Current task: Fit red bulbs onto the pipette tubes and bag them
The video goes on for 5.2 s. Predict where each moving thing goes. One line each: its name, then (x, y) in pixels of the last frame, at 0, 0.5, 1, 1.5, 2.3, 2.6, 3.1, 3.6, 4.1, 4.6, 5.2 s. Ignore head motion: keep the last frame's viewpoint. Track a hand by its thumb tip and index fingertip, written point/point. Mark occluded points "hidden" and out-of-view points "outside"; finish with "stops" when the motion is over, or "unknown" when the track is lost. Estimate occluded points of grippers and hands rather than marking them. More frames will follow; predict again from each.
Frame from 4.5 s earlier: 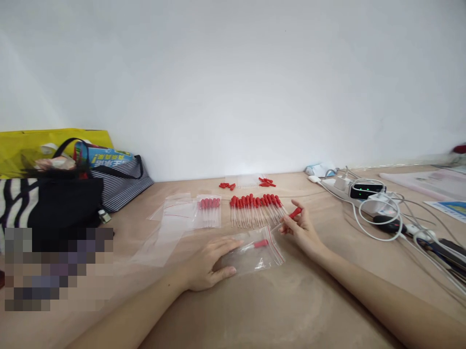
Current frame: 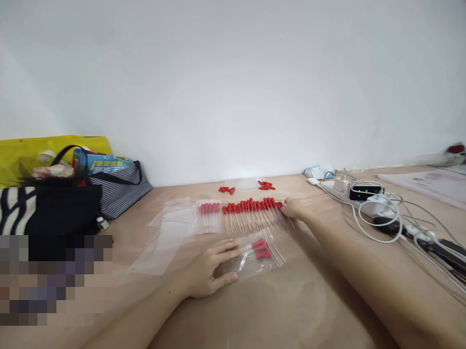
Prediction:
pipette with red bulb: (285, 213) (288, 222) (271, 234) (261, 238) (254, 245) (248, 249) (248, 245) (248, 245) (248, 245) hidden hidden
pipette with red bulb: hidden hidden (282, 216) (282, 216) (282, 216) (282, 216) (283, 216) (294, 214) (285, 234) (283, 240) (267, 250)
pipette with red bulb: hidden hidden hidden hidden hidden hidden (278, 213) (286, 215) (310, 222) (360, 275) (360, 275)
left hand: (234, 279)/(244, 252) (234, 277)/(242, 248) (236, 278)/(241, 246) (234, 276)/(239, 244) (235, 276)/(240, 244) (235, 276)/(240, 244) (234, 276)/(247, 268) (233, 274)/(248, 262) (233, 273)/(248, 263) (234, 271)/(248, 261) (235, 272)/(248, 256)
right hand: (281, 208)/(281, 205) (289, 217)/(293, 210) (281, 226)/(283, 225) (269, 231)/(273, 233) (261, 231)/(266, 234) (260, 233)/(265, 244) (282, 215)/(283, 210) (292, 209)/(295, 197) (287, 231)/(293, 223) (281, 241)/(290, 235) (278, 251)/(280, 244)

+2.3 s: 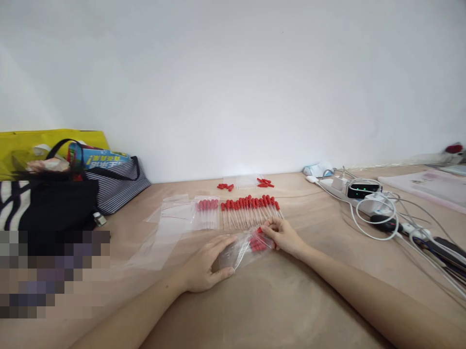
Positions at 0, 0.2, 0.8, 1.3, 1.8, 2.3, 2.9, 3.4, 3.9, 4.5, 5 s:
clear zip bag: (245, 249) (245, 250) (247, 248) (246, 247) (248, 247) (248, 246) (248, 246) (246, 246) (247, 244) (246, 249) (240, 257)
pipette with red bulb: (280, 212) (280, 212) (280, 213) (292, 211) (283, 231) (280, 236) (265, 246) (254, 249) hidden hidden hidden
pipette with red bulb: hidden hidden (276, 210) (284, 212) (308, 219) (355, 271) stops
left hand: (232, 271)/(238, 240) (232, 271)/(238, 240) (231, 272)/(244, 264) (230, 269)/(245, 258) (231, 269)/(245, 259) (231, 267)/(245, 257) (232, 268)/(245, 252) (232, 271)/(244, 253) (232, 270)/(243, 250) (233, 268)/(240, 245) (246, 259)/(241, 239)
right hand: (259, 228)/(263, 231) (258, 229)/(262, 240) (280, 212)/(281, 207) (290, 206)/(294, 194) (285, 227)/(291, 220) (279, 238)/(288, 232) (275, 247)/(277, 241) (265, 256)/(266, 247) (269, 240)/(275, 245) (271, 241)/(274, 242) (270, 251)/(266, 248)

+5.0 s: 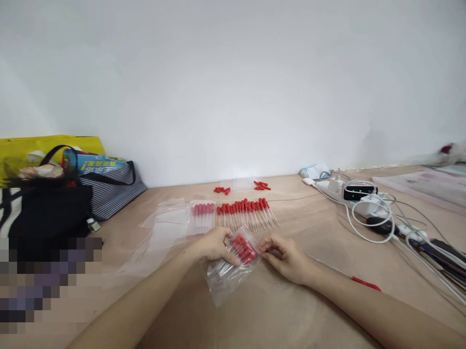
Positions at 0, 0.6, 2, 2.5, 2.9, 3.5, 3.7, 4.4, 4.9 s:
clear zip bag: (233, 264) (201, 218) (197, 220) stops
clear zip bag: (143, 255) hidden hidden (229, 278) (237, 273) (238, 273) (242, 270) (244, 262) (243, 260)
pipette with red bulb: (349, 276) (349, 276) (283, 234) (281, 234) (278, 247) (277, 253) (267, 257) (260, 254) (250, 256)
left hand: (241, 265)/(237, 244) (206, 214)/(195, 209) unknown
right hand: (264, 256)/(261, 253) (310, 250)/(313, 239) (283, 236)/(287, 247) (281, 238)/(282, 247) (280, 248)/(271, 250) (275, 254)/(265, 254) (270, 260)/(259, 264) (267, 257)/(263, 255) (263, 252)/(262, 252)

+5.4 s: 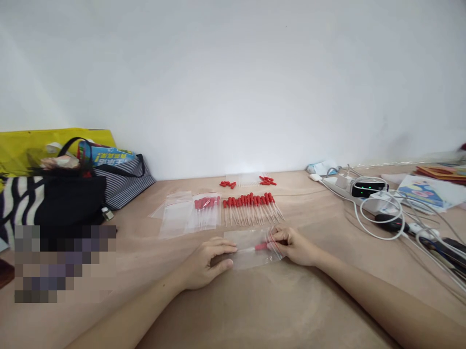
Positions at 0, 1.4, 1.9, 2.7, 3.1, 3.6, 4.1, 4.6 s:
pipette with red bulb: (275, 206) (285, 203) (285, 221) (255, 242) (251, 241) stops
pipette with red bulb: hidden (275, 207) (275, 207) (275, 207) (275, 207) (270, 204) (292, 213) (284, 226)
left hand: (231, 265)/(240, 252) (231, 264)/(239, 249) (231, 263)/(240, 248) (231, 263)/(239, 242) (231, 264)/(240, 247) stops
right hand: (267, 245)/(263, 251) (287, 187)/(288, 190) (295, 207)/(295, 209) (263, 232)/(265, 238) (273, 210)/(275, 211) (265, 203)/(267, 198) (289, 207)/(297, 196) (286, 220)/(290, 215)

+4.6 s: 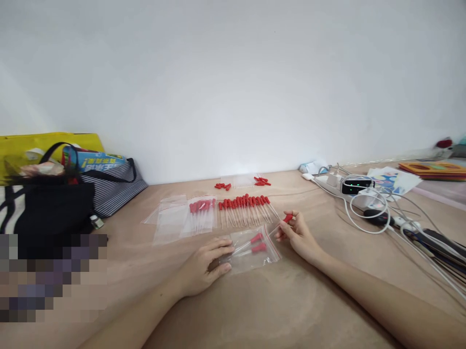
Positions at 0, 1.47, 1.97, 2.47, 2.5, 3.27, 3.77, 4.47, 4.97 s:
pipette with red bulb: (280, 226) (253, 250) hidden hidden hidden hidden hidden hidden hidden
pipette with red bulb: hidden (271, 208) (271, 208) (272, 203) (273, 203) (279, 226) (269, 234) (250, 245) hidden
right hand: (281, 221)/(285, 215) (262, 242)/(276, 253) (271, 208)/(275, 209) (268, 200)/(270, 193) (269, 200)/(272, 192) (284, 219)/(289, 218) (274, 229)/(278, 227) (260, 234)/(263, 239) (273, 209)/(274, 211)

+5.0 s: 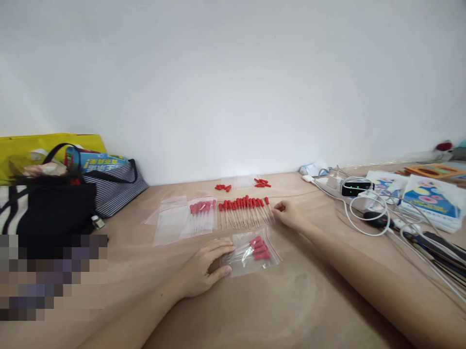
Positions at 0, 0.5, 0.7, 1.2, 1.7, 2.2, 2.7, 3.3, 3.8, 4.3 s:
clear zip bag: (250, 252) (250, 254) (249, 253) (250, 253) (250, 252) (251, 252) (251, 255) (250, 256) (249, 258) (231, 267)
pipette with red bulb: (269, 208) (279, 204) (291, 210) (287, 226) (285, 229) (263, 242) (252, 252) hidden hidden hidden
left hand: (229, 269)/(237, 250) (229, 271)/(238, 251) (230, 269)/(237, 252) (229, 270)/(241, 259) (229, 269)/(242, 259) (229, 269)/(240, 249) (230, 268)/(238, 247) (230, 270)/(240, 252) (239, 247)/(241, 236) (250, 252)/(248, 242)
right hand: (274, 211)/(275, 212) (274, 200)/(273, 195) (289, 204)/(294, 195) (288, 222)/(293, 216) (287, 223)/(293, 220) (275, 237)/(271, 232) (264, 247)/(267, 255) (271, 235)/(277, 253) (265, 251)/(272, 254) (257, 242)/(263, 238)

